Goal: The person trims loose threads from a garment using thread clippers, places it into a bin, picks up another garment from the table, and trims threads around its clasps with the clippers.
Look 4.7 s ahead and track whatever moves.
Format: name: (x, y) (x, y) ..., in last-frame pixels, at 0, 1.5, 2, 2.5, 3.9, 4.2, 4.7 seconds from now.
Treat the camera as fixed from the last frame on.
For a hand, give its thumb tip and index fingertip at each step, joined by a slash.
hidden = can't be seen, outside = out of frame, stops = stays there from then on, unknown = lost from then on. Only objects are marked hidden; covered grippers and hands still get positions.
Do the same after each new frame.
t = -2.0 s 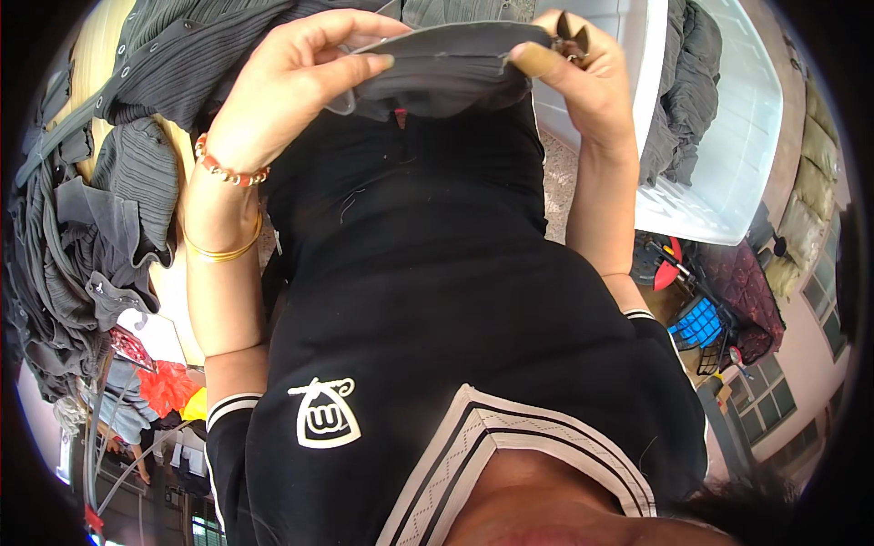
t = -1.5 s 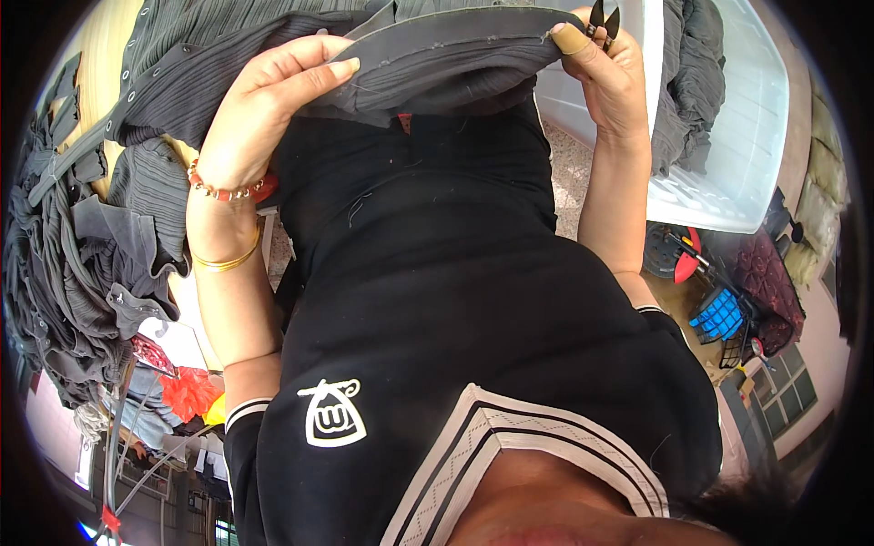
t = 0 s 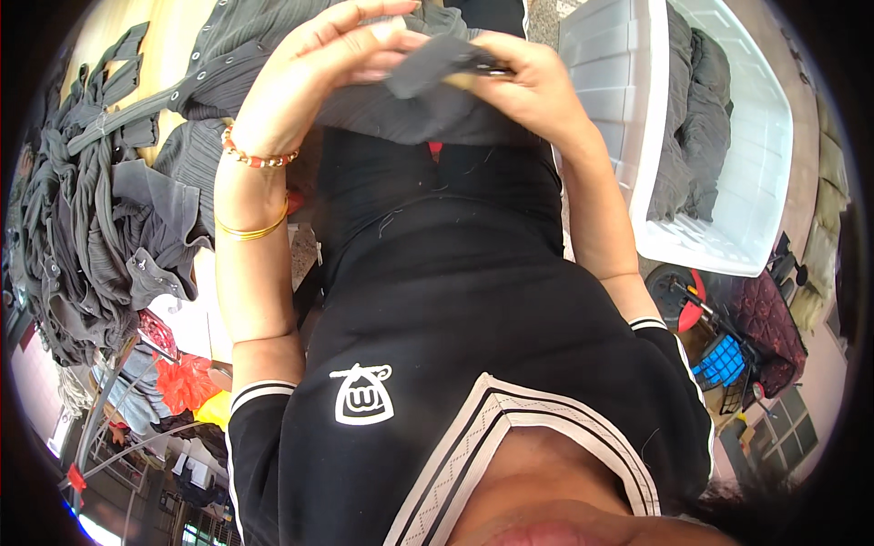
thread clippers: (489, 67) (657, 55) (618, 54) (609, 34) (525, 67) (554, 33) outside
gray ribbed garment with clasps: hidden hidden (82, 156) (69, 234) (460, 32) (423, 12) (399, 30)
right hand: (461, 78)/(453, 59) (620, 37)/(614, 4) (581, 45)/(570, 24) (572, 25)/(543, 9) (500, 66)/(501, 68) (522, 32)/(502, 25) (419, 2)/outside

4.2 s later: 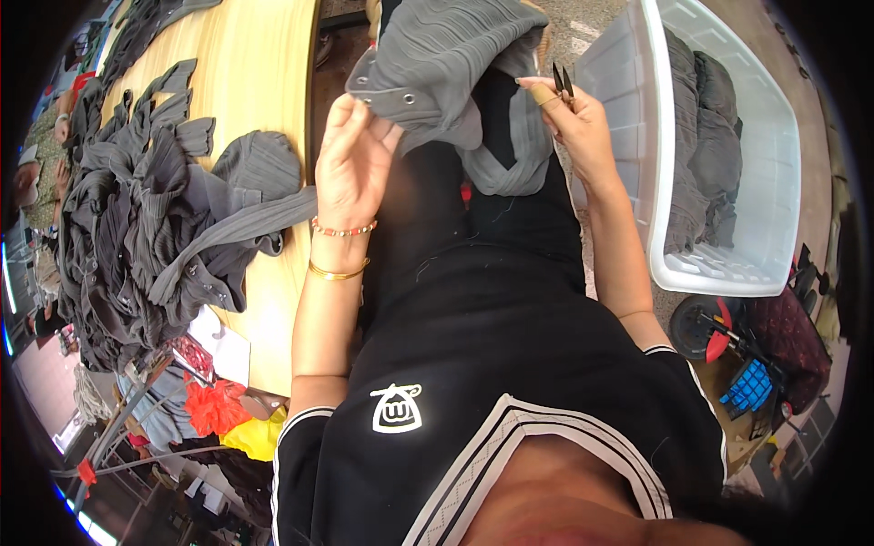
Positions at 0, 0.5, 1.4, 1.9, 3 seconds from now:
thread clippers: (564, 86) (487, 50) hidden hidden (657, 81)
gray ribbed garment with clasps: (451, 75) (433, 97) (583, 140) (627, 184) (506, 150)
left hand: (357, 104)/(357, 96) (429, 136)/(422, 131) (447, 49)/(445, 44) (469, 114)/(476, 84) (424, 161)/(450, 141)
right hand: (537, 88)/(519, 81) (448, 73)/(429, 54) (820, 210)/(821, 188) (834, 267)/(839, 254) (614, 76)/(611, 63)

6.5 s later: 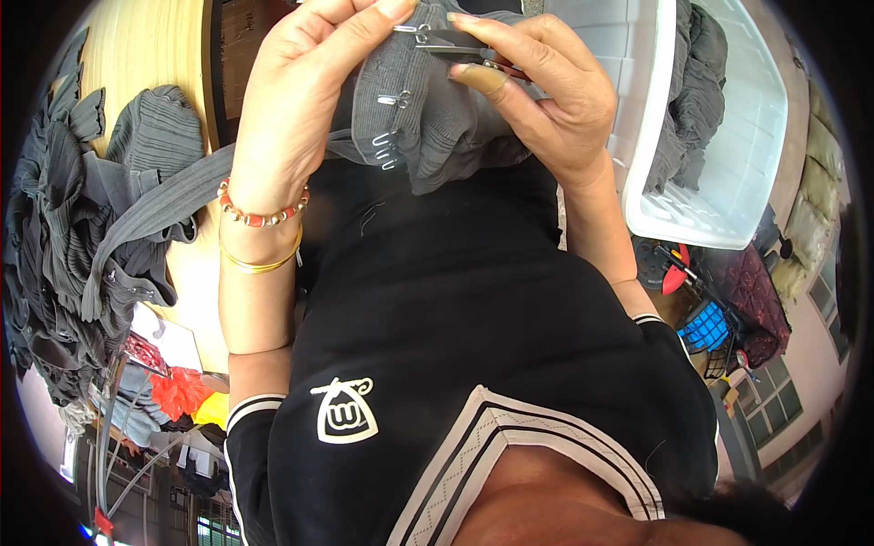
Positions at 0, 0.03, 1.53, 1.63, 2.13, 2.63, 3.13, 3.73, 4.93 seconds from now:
thread clippers: (467, 55) (467, 55) (520, 20) (520, 23) (510, 28) (514, 29) (539, 33) (533, 30) (507, 66)
gray ribbed garment with clasps: (430, 109) (430, 109) (450, 118) (455, 119) (447, 120) (448, 119) (459, 125) (457, 121) (437, 126)
left hand: (371, 9)/outside (372, 10)/(398, 1) (433, 63)/(424, 32) (433, 60)/(427, 33) (415, 53)/(410, 45) (420, 59)/(420, 48) (430, 88)/(434, 37) (429, 78)/(433, 54) (392, 70)/(395, 31)
right hand: (455, 78)/(452, 20) (455, 77)/(452, 20) (465, 26)/(452, 28) (468, 24)/(457, 32) (466, 17)/(486, 45) (471, 17)/(485, 41) (492, 14)/(502, 34) (487, 17)/(498, 40) (436, 76)/(452, 48)

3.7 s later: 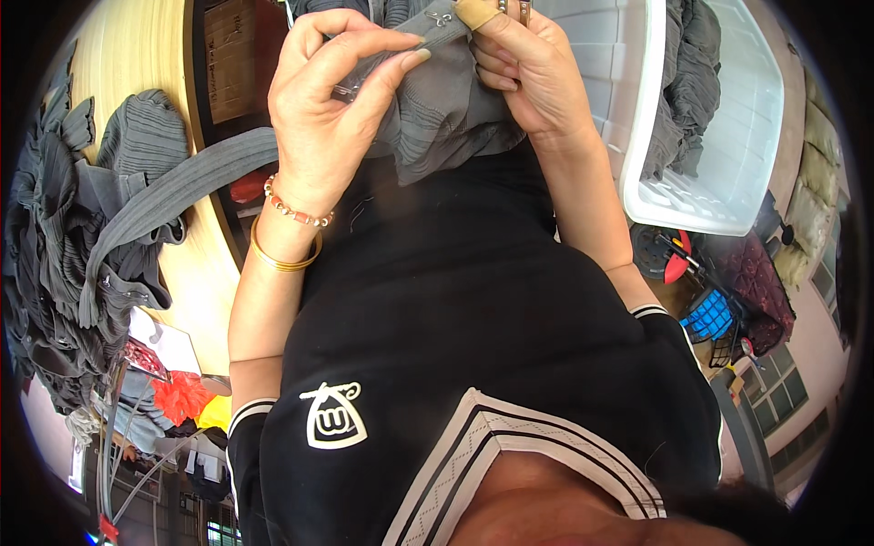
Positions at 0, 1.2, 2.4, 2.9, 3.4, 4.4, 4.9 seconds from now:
thread clippers: (513, 10) (489, 48) (500, 16) (453, 54) (427, 53) (481, 22) (477, 26)
gray ribbed garment with clasps: (440, 106) (421, 113) (427, 115) (418, 113) (415, 113) (441, 115) (440, 113)
left hand: (409, 65)/(411, 40) (372, 59)/(373, 21) (389, 63)/(397, 51) (360, 43)/(377, 33) (363, 40)/(376, 35) (419, 83)/(402, 53) (407, 75)/(400, 55)
right hand: outside/(478, 22) (416, 61)/(431, 33) (442, 27)/(436, 36) (444, 73)/(432, 46) (433, 65)/(421, 34) (443, 37)/(432, 48) (441, 40)/(438, 57)

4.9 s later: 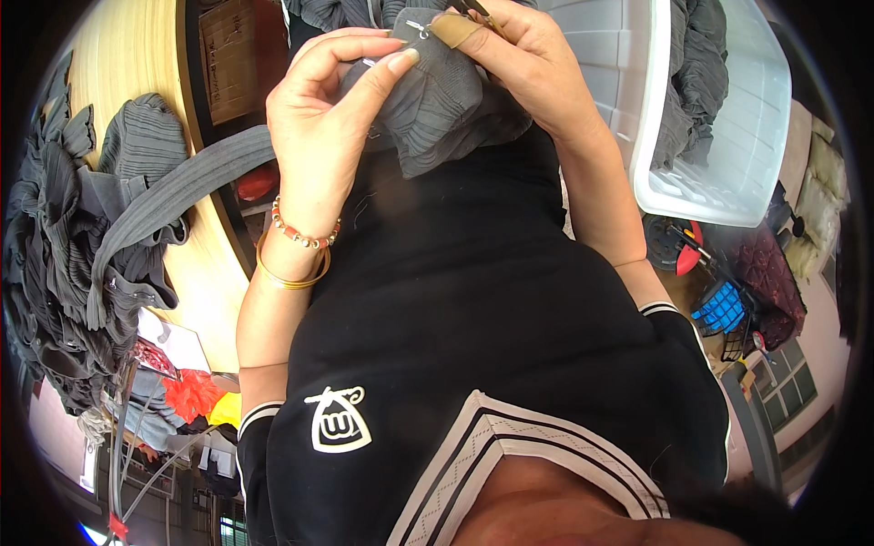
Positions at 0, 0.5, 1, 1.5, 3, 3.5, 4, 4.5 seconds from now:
thread clippers: (474, 12) (475, 11) (440, 61) (429, 65) hidden (533, 4) (531, 11) (509, 26)
gray ribbed garment with clasps: (440, 102) (438, 101) (424, 113) (428, 118) (462, 90) (457, 79) (453, 90) (435, 92)
left hand: (404, 65)/(396, 45) (379, 53)/(383, 36) (348, 39)/(372, 26) (362, 46)/(382, 34) (354, 46)/(363, 22) (358, 36)/(374, 7) (404, 60)/(396, 39) (377, 42)/(387, 33)
right hand: (437, 28)/(435, 46) (437, 26)/(434, 44) (438, 71)/(424, 32) (428, 75)/(412, 41) (481, 4)/(476, 16) (488, 1)/(479, 11) (481, 8)/(475, 18) (468, 35)/(479, 32)

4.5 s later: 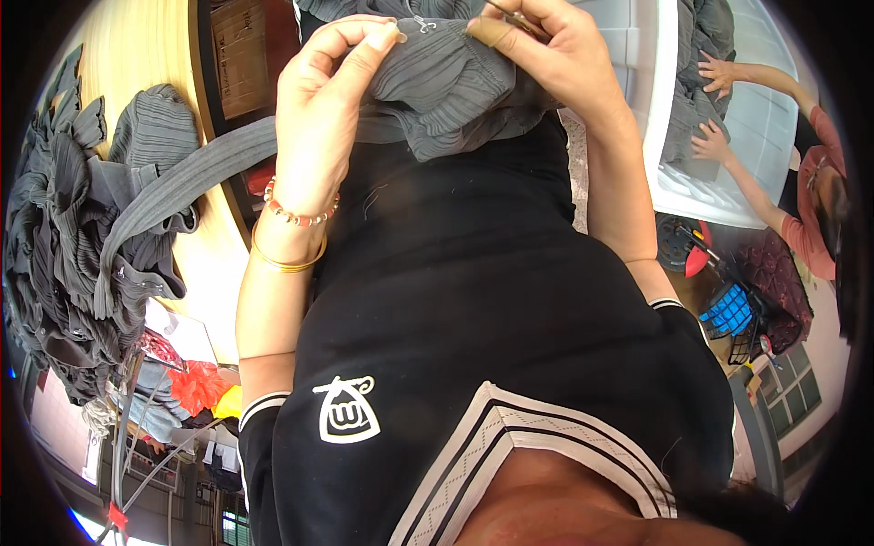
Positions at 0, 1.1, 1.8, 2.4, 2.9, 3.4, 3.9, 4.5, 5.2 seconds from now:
thread clippers: (516, 20) (429, 49) (440, 56) (484, 34) (495, 16) (505, 14) (511, 12) (502, 16) (494, 29)
gray ribbed garment with clasps: (444, 85) (433, 99) (443, 100) (434, 98) (461, 88) (448, 85) (461, 84) (457, 86) (437, 82)
left hand: (386, 35)/(395, 27) (352, 25)/(384, 15) (342, 21)/(374, 9) (345, 19)/(374, 6) (390, 68)/(390, 32) (361, 50)/(368, 24) (409, 63)/(396, 36) (385, 52)/(379, 44) (345, 35)/(363, 20)
right hand: (475, 29)/(486, 26) (436, 60)/(421, 25) (441, 71)/(434, 36) (428, 57)/(427, 29) (448, 24)/(453, 35) (458, 24)/(459, 39) (463, 19)/(462, 32) (452, 27)/(468, 43) (451, 34)/(462, 38)

